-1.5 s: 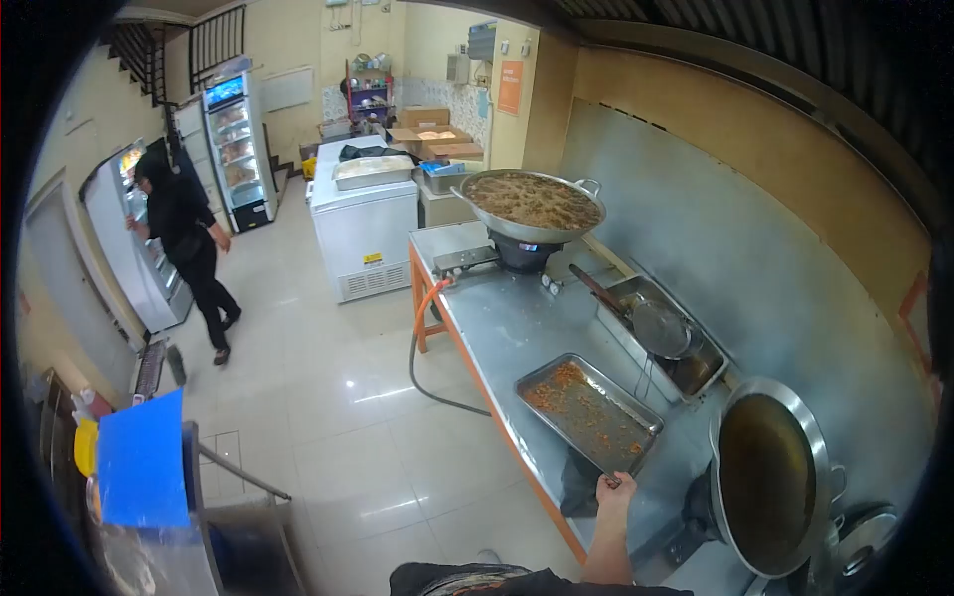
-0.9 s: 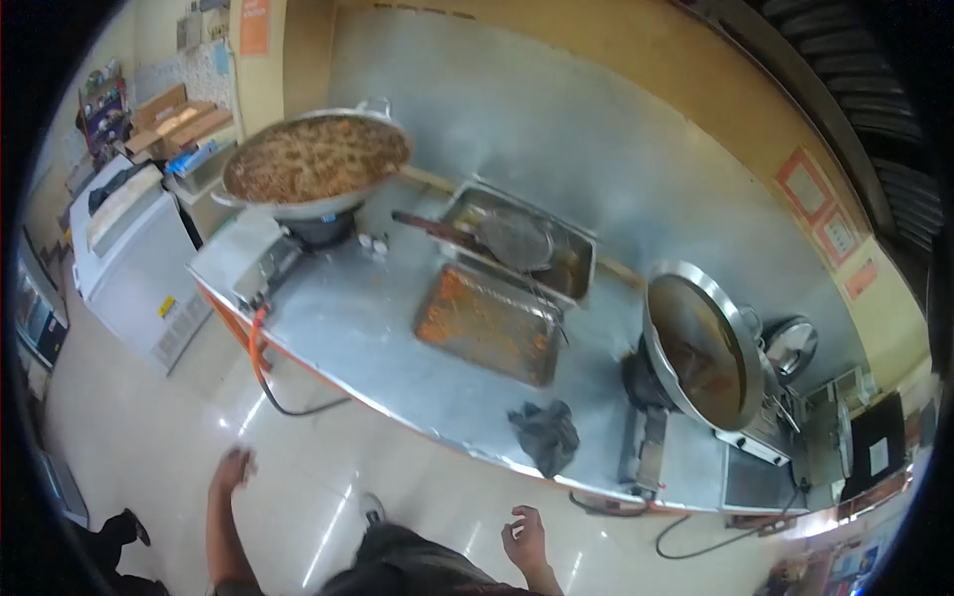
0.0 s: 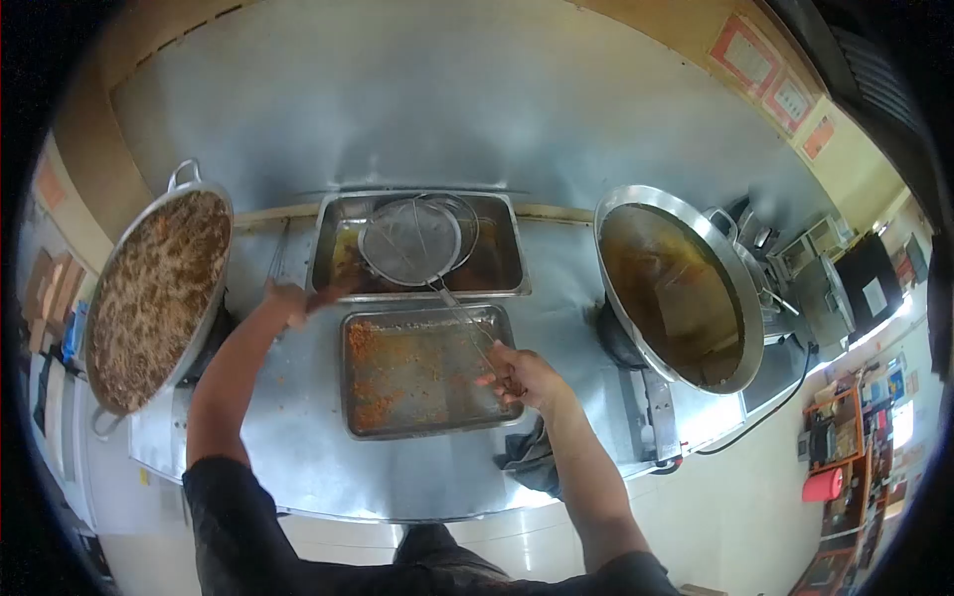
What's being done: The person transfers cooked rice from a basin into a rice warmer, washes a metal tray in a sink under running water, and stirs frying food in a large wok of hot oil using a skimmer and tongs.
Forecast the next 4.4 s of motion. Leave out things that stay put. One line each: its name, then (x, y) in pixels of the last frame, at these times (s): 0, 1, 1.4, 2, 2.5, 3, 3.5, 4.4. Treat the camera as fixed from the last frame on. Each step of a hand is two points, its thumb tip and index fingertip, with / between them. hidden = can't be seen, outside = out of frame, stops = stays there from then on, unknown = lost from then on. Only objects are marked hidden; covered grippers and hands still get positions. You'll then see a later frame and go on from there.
round fine mesh strainer: (410, 243) (698, 406) hidden hidden hidden hidden hidden hidden
gas burner control knob: hidden (708, 475) (670, 457) (687, 455) (696, 451) (714, 443) (695, 451) (705, 447)
left hand: (301, 327)/(294, 309) (637, 534)/(633, 537) (628, 459)/(613, 459) (640, 461)/(632, 470) (645, 465)/(648, 467) (671, 460)/(667, 466) (647, 467)/(651, 467) (657, 461)/(665, 462)
right hand: (501, 347)/(487, 365) (717, 524)/(707, 527) (730, 546)/(725, 549) (767, 489)/(762, 493) (763, 451)/(759, 456) (766, 458)/(762, 464) (764, 451)/(759, 458) (763, 462)/(758, 468)

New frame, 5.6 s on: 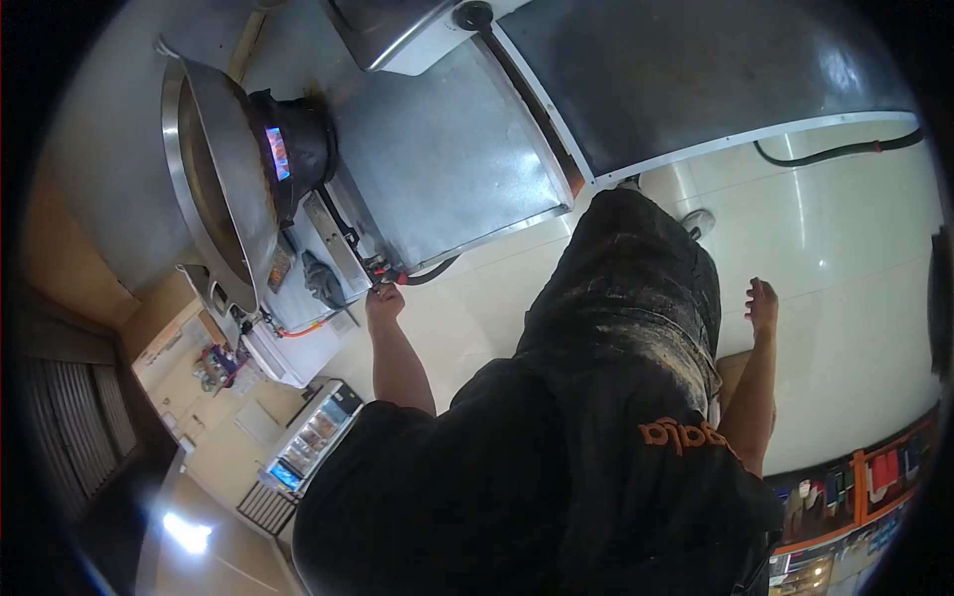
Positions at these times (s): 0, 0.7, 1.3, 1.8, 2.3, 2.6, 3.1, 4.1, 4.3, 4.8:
left hand: (375, 280)/(374, 288) (374, 280)/(376, 285) (374, 281)/(378, 284) (384, 279)/(380, 278) (390, 277)/(386, 269) (502, 182)/(496, 179) (815, 214)/(802, 208) unknown
right hand: (755, 279)/(750, 283) (749, 298)/(745, 300) (749, 293)/(743, 295) (755, 290)/(749, 293) (760, 290)/(753, 289) (785, 291)/(782, 296) (834, 367)/(831, 368) unknown

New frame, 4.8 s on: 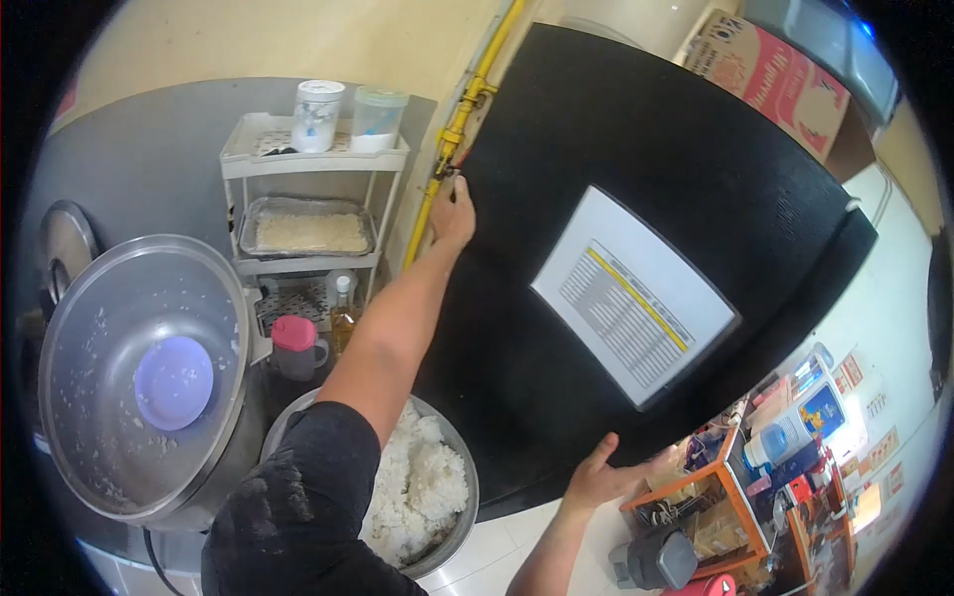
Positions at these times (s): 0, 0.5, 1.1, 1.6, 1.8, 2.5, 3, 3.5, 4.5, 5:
metal basin of cooked rice: (402, 486) (402, 486) (402, 486) (402, 486) (402, 486) (402, 486) (375, 480) (368, 480) outside hidden
left hand: (459, 181)/(451, 183) (453, 194)/(443, 210) (483, 210)/(444, 205) (490, 196)/(459, 191) (485, 196)/(462, 188) (390, 510)/(371, 491) (343, 569)/(323, 561) (346, 583)/(332, 582) outside unknown
right hand: (616, 433)/(677, 449) (647, 450)/(693, 458) (650, 465)/(694, 457) (617, 460)/(675, 451) (606, 460)/(667, 452) (570, 524)/(584, 497) (397, 373)/(409, 395) (377, 371)/(375, 387) unknown

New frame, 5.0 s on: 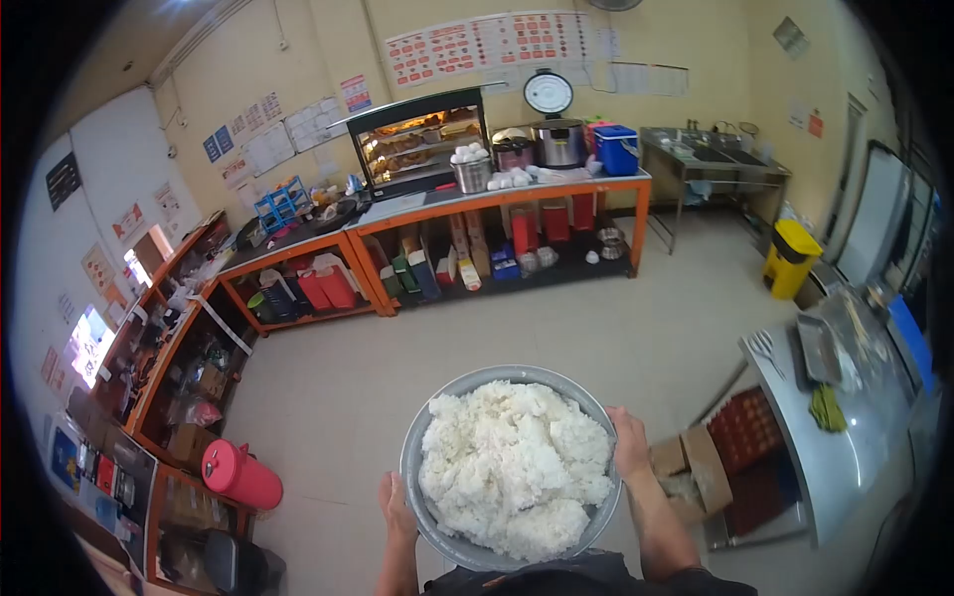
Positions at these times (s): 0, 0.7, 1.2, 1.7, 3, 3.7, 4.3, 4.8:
metal basin of cooked rice: (511, 466) (568, 228) (579, 154) (569, 104) (558, 130) (558, 135) (558, 135) hidden
left hand: (394, 456)/(411, 467) (517, 199)/(522, 207) (541, 133)/(543, 139) (539, 88)/(543, 93) (531, 115)/(531, 122) (537, 93)/(537, 99) (527, 122)/(528, 129) unknown
right hand: (623, 390)/(597, 398) (619, 191)/(607, 196) (607, 126)/(602, 131) (591, 85)/(590, 91) (576, 107)/(573, 115) (570, 91)/(575, 94) (572, 101)/(562, 94) unknown

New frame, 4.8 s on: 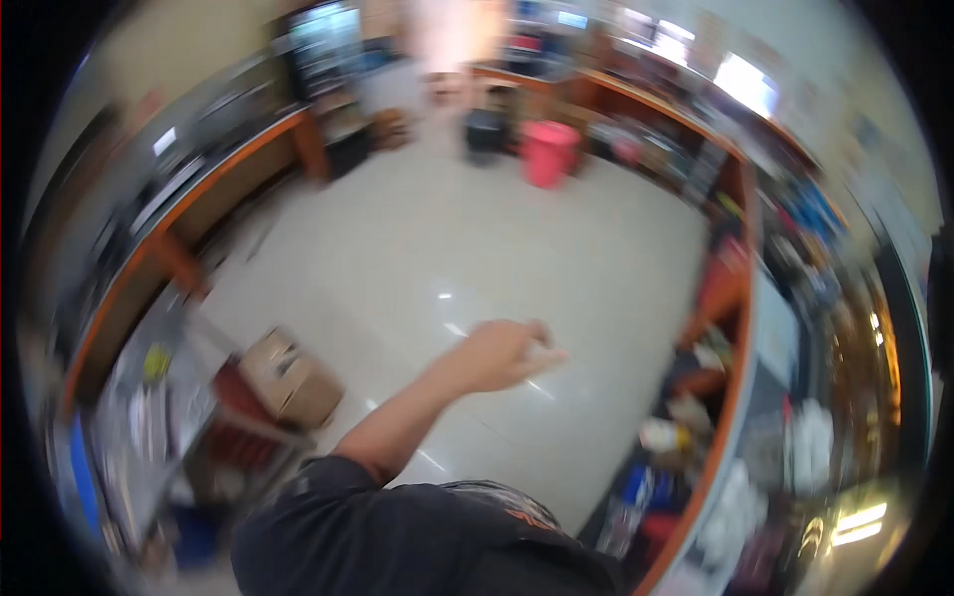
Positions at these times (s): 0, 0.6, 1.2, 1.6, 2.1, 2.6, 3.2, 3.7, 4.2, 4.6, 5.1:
large aluminium rice cooker pot: hidden (216, 107) (216, 107) (216, 107) (216, 107) (213, 109) (215, 115) (196, 97) (186, 132) (237, 175) (265, 159)
small purple plastic plate: hidden hidden hidden hidden hidden (218, 116) (216, 113) (199, 93) (197, 111) (231, 166) (288, 191)

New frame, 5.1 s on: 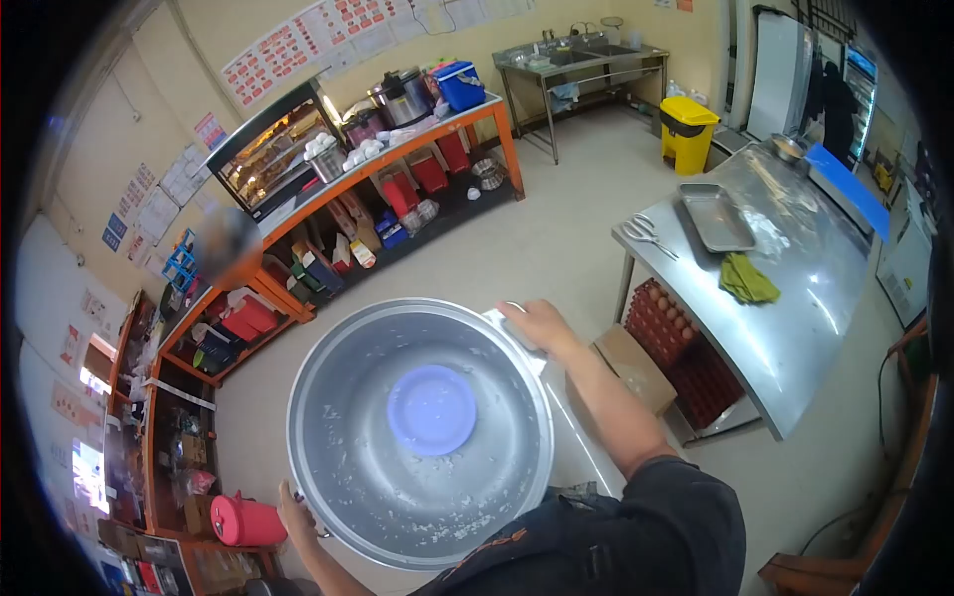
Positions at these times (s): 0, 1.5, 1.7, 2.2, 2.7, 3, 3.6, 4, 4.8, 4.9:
large aluminium rice cooker pot: (420, 432) (555, 82) (581, 78) (614, 51) (617, 48) (601, 44) (579, 43) (569, 49) (565, 55) (565, 57)
small purple plastic plate: (432, 410) (554, 69) (577, 65) (597, 36) (601, 32) (593, 32) (569, 39) (560, 46) (558, 59) (558, 61)
left hand: (283, 477)/(299, 495) (508, 56)/(506, 65) (540, 46)/(538, 55) (569, 35)/(571, 43) (577, 46)/(581, 50) (571, 47)/(575, 52) (550, 53)/(554, 57) (543, 53)/(544, 58) stops
right hand: (502, 307)/(517, 327) (596, 58)/(599, 67) (621, 61)/(617, 66) (623, 14)/(623, 19) (613, 2)/(614, 6) (598, 3)/(598, 7) (575, 6)/(575, 9) (573, 18)/(575, 20) (575, 42)/(579, 45) (576, 45)/(580, 48)

